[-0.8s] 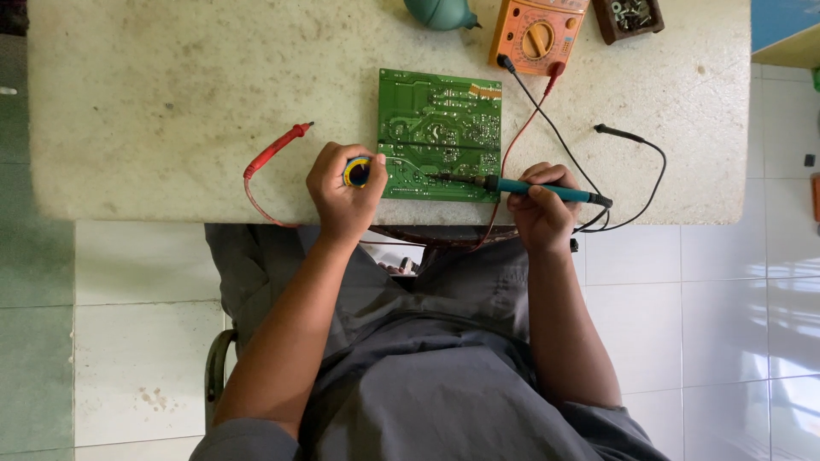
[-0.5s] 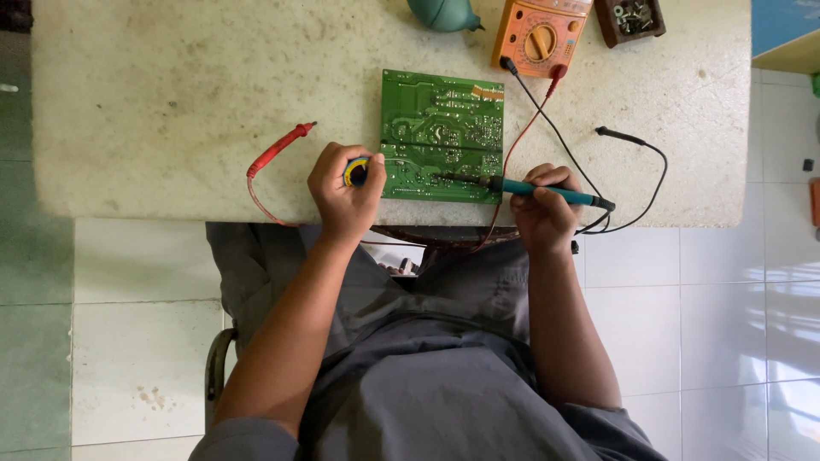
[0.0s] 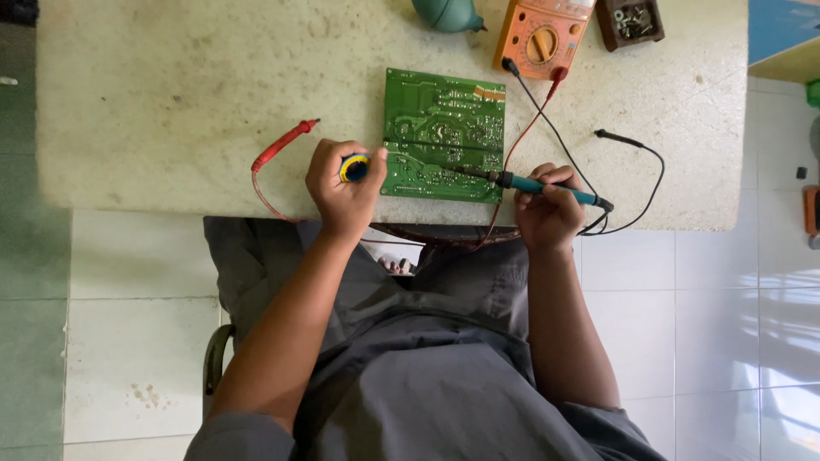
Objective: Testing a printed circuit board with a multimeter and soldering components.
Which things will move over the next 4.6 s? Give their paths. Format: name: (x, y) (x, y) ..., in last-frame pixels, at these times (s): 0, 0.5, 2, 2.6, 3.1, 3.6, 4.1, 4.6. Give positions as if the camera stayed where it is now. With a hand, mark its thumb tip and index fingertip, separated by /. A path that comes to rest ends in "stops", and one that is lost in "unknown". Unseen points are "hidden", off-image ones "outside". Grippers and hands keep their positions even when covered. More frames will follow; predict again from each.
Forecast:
teal soldering iron: (528, 186) (528, 187) (496, 168) (485, 142) (480, 133) (483, 141) (486, 147) (486, 150)
yellow and blue solder wire spool: (355, 169) (329, 179) (328, 185) stops
left hand: (380, 149)/(363, 155) (358, 155)/(336, 161) (350, 157)/(335, 164) stops
right hand: (545, 192)/(547, 187) (544, 192)/(546, 185) (507, 185)/(510, 173) (490, 156)/(493, 141) (476, 131)/(483, 120) (471, 136)/(480, 135) (476, 144)/(489, 145) (474, 148)/(489, 148)

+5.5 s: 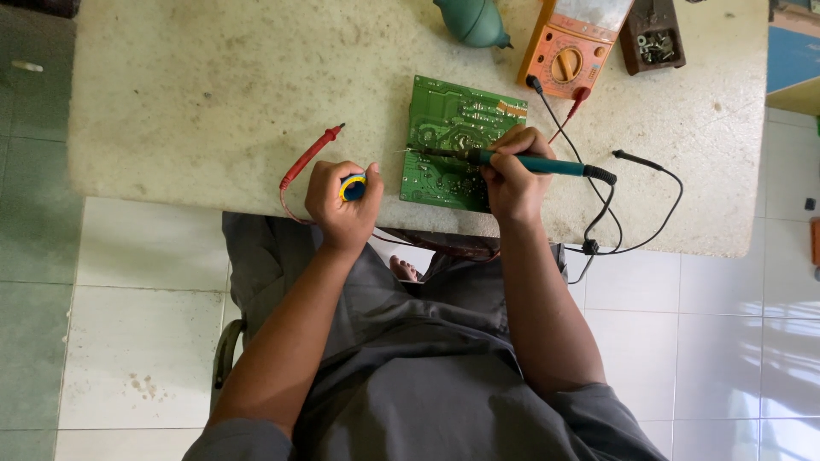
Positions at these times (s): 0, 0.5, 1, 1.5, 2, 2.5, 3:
teal soldering iron: (507, 160) (506, 159) (562, 138) (575, 158) (563, 156) (560, 157) (555, 164)
yellow and blue solder wire spool: (352, 187) (352, 186) (353, 188) (355, 165) (382, 129) (404, 134) (408, 135)
left hand: (375, 165)/(360, 169) (377, 165)/(360, 169) (376, 165)/(359, 169) (381, 140)/(366, 149) (417, 113)/(400, 117) (422, 121)/(420, 122) (425, 123)/(425, 122)
right hand: (491, 156)/(506, 158) (491, 156)/(507, 158) (566, 144)/(571, 140) (583, 164)/(589, 160) (571, 165)/(578, 157) (567, 165)/(576, 159) (561, 170)/(571, 168)

